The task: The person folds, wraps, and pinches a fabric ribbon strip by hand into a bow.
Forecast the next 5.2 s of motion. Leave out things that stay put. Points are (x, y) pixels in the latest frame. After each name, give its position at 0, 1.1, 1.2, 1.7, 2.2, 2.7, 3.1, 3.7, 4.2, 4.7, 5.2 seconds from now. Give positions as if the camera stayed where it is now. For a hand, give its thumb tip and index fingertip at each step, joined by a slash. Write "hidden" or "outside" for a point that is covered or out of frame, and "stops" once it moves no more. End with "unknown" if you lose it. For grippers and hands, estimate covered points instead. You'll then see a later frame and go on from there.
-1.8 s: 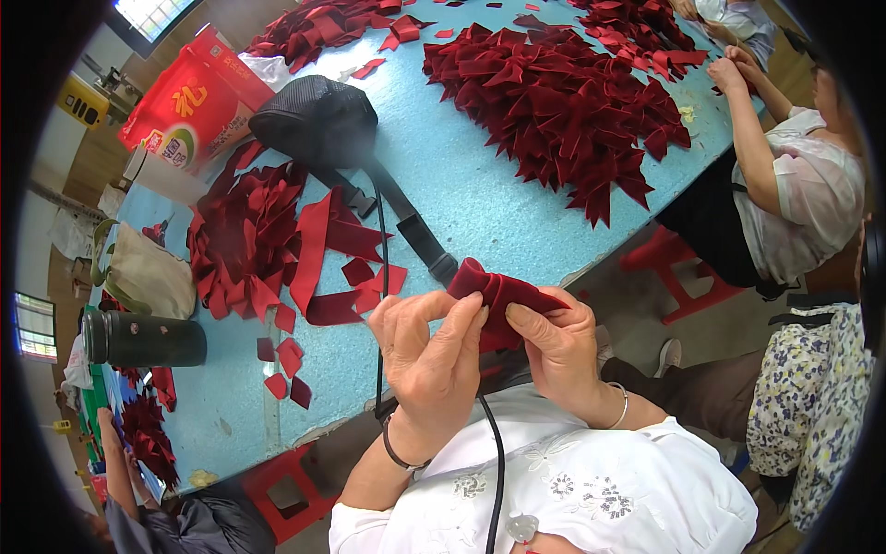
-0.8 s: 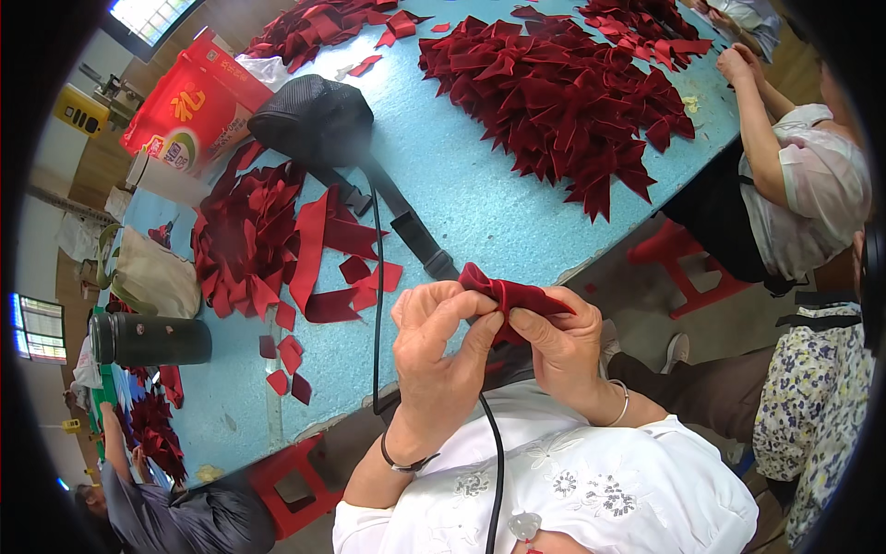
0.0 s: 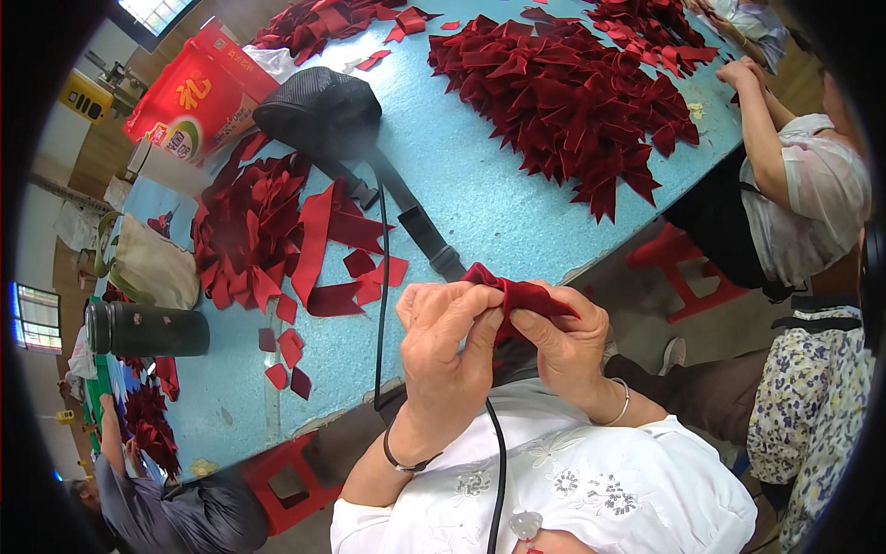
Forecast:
left hand: (500, 312)/(498, 295) (488, 316)/(484, 298) (489, 319)/(484, 303) (492, 315)/(488, 295) (497, 319)/(491, 293) (494, 327)/(496, 308) (459, 322)/(453, 304) (485, 328)/(477, 313) (487, 328)/(480, 319) (496, 328)/(487, 317) (484, 315)/(480, 295)
right hand: (518, 314)/(519, 294) (531, 291)/(521, 272) (529, 292)/(520, 272) (525, 298)/(519, 278) (516, 317)/(519, 296) (508, 325)/(516, 301) (526, 294)/(513, 279) (519, 295)/(507, 283) (519, 298)/(509, 284) stops

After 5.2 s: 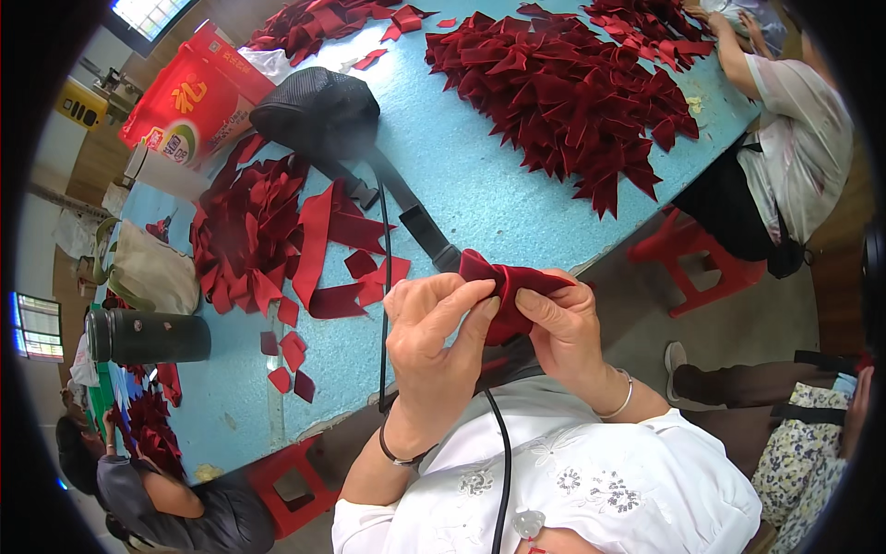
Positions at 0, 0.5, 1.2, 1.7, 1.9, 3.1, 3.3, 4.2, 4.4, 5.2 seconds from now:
left hand: (490, 306)/(485, 285) (499, 312)/(498, 292) (485, 315)/(481, 305) (492, 312)/(486, 299) (492, 312)/(486, 300) (504, 318)/(493, 311) (501, 317)/(491, 309) (492, 316)/(484, 311) (484, 326)/(470, 312) (497, 384)/(491, 375)
right hand: (524, 295)/(517, 276) (513, 304)/(512, 285) (534, 277)/(510, 266) (526, 281)/(510, 271) (525, 283)/(511, 271) (527, 288)/(516, 275) (527, 288)/(516, 275) (524, 287)/(514, 277) (526, 279)/(516, 269) (517, 278)/(507, 266)

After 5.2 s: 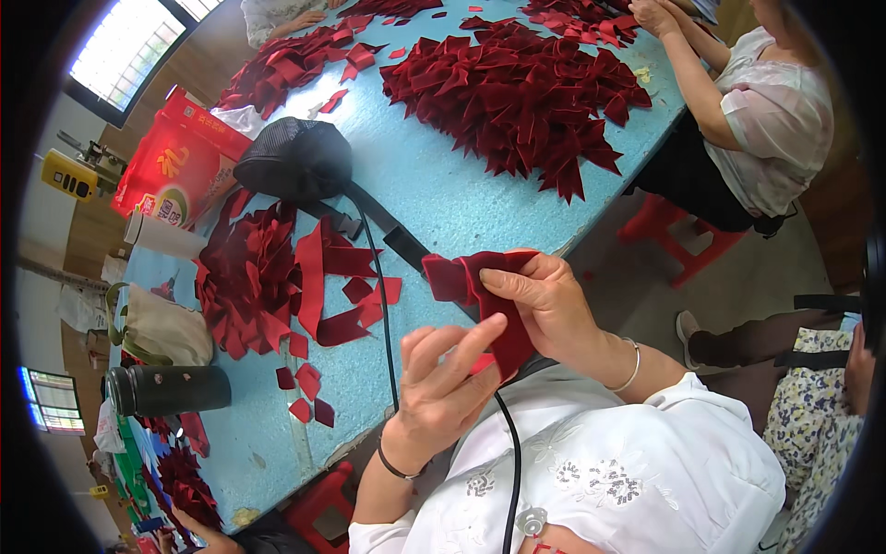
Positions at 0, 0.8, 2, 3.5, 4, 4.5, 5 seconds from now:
dark red velvet ribbon bow: (485, 288) (478, 287) (479, 283) (489, 282) (477, 268) (468, 271) (467, 272)
left hand: (497, 374)/(488, 365) (483, 334)/(492, 308) (458, 303)/(451, 274) (492, 333)/(489, 305) (454, 316)/(468, 291) (432, 313)/(439, 303) (440, 316)/(443, 298)
right hand: (493, 272)/(484, 263) (492, 287)/(477, 277) (511, 300)/(484, 286) (507, 284)/(489, 272) (497, 278)/(484, 266) (484, 282)/(475, 269) (483, 286)/(477, 270)

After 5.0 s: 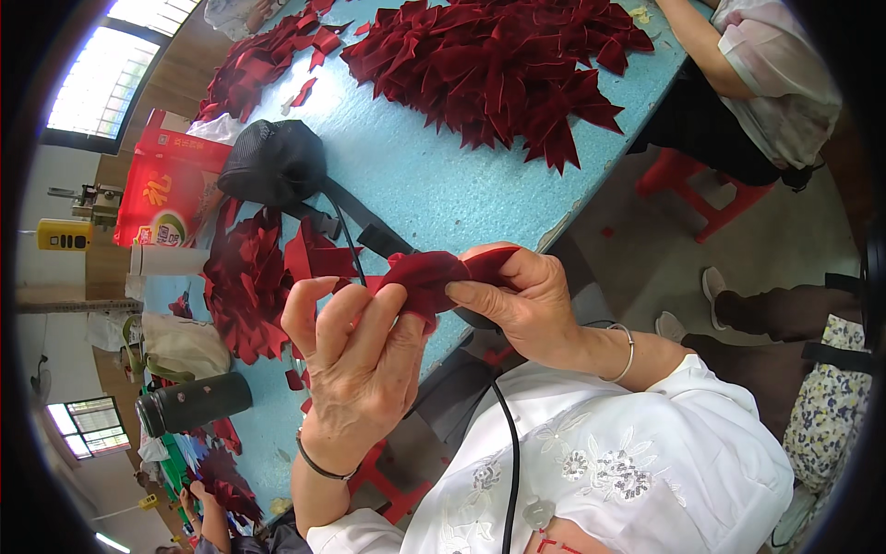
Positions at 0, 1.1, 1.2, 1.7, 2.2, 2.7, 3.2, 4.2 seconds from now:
left hand: (410, 328)/(405, 314) (439, 310)/(424, 303) (436, 309)/(422, 302) (427, 314)/(401, 315) (439, 309)/(405, 314) (432, 312)/(406, 315) (442, 316)/(418, 314) (410, 339)/(382, 332)
right hand: (453, 292)/(449, 272) (459, 293)/(449, 269) (457, 293)/(448, 270) (460, 284)/(443, 270) (469, 287)/(449, 273) (468, 286)/(448, 254) (465, 285)/(451, 257) (484, 278)/(463, 246)

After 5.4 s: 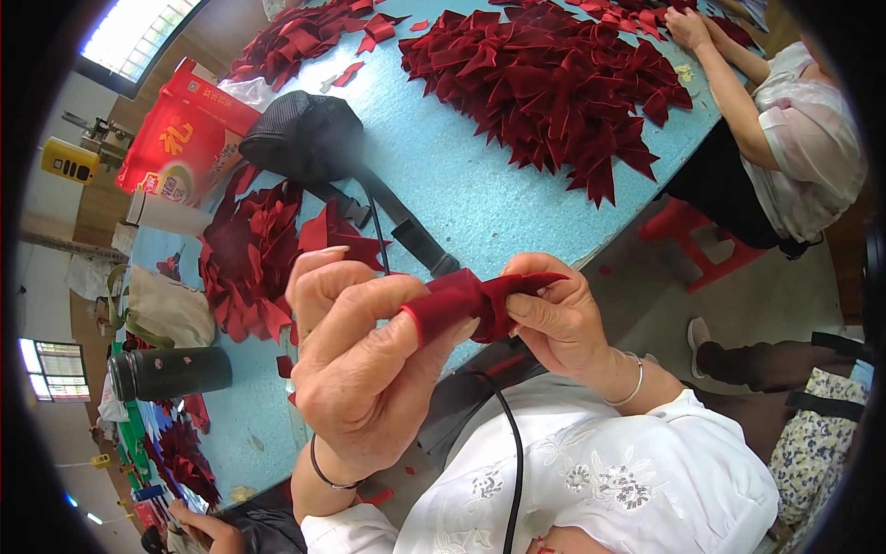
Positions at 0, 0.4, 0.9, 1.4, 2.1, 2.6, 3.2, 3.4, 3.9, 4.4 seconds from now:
dark red velvet ribbon bow: (478, 303) (473, 301) (458, 300) (486, 295) (481, 300) (488, 292) stops
left hand: (465, 331)/(438, 308) (453, 286)/(438, 259) (473, 231)/(473, 213) (499, 357)/(495, 318) (469, 337)/(456, 328) (474, 321)/(462, 311) (479, 316)/(470, 305) (476, 313)/(470, 304) (466, 312)/(462, 297) (477, 317)/(467, 304)
right hand: (518, 302)/(503, 272) (514, 311)/(501, 279) (489, 335)/(477, 309) (506, 293)/(498, 268) (511, 298)/(500, 273) (517, 294)/(508, 269) (521, 293)/(515, 267) (521, 295)/(514, 264) (532, 289)/(512, 260) (520, 302)/(505, 273)

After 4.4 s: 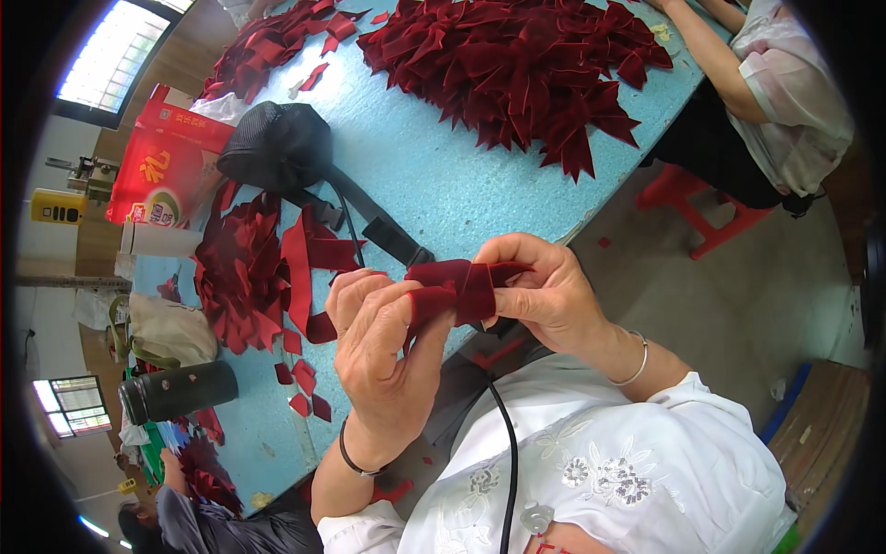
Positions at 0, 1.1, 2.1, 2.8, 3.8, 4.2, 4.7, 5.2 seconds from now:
dark red velvet ribbon bow: (461, 289) (471, 301) (472, 308) (481, 312) (488, 316) (496, 316) (490, 308) (485, 297)
left hand: (448, 313)/(432, 302) (461, 322)/(445, 305) (470, 328)/(454, 311) (475, 339)/(464, 315) (475, 347)/(467, 334) (484, 350)/(469, 350) (471, 342)/(462, 339) (469, 326)/(453, 327)
right hand: (490, 294)/(474, 264) (491, 310)/(483, 278) (494, 332)/(487, 291) (504, 326)/(500, 294) (508, 323)/(501, 289) (518, 325)/(509, 293) (502, 315)/(507, 282) (514, 281)/(523, 272)

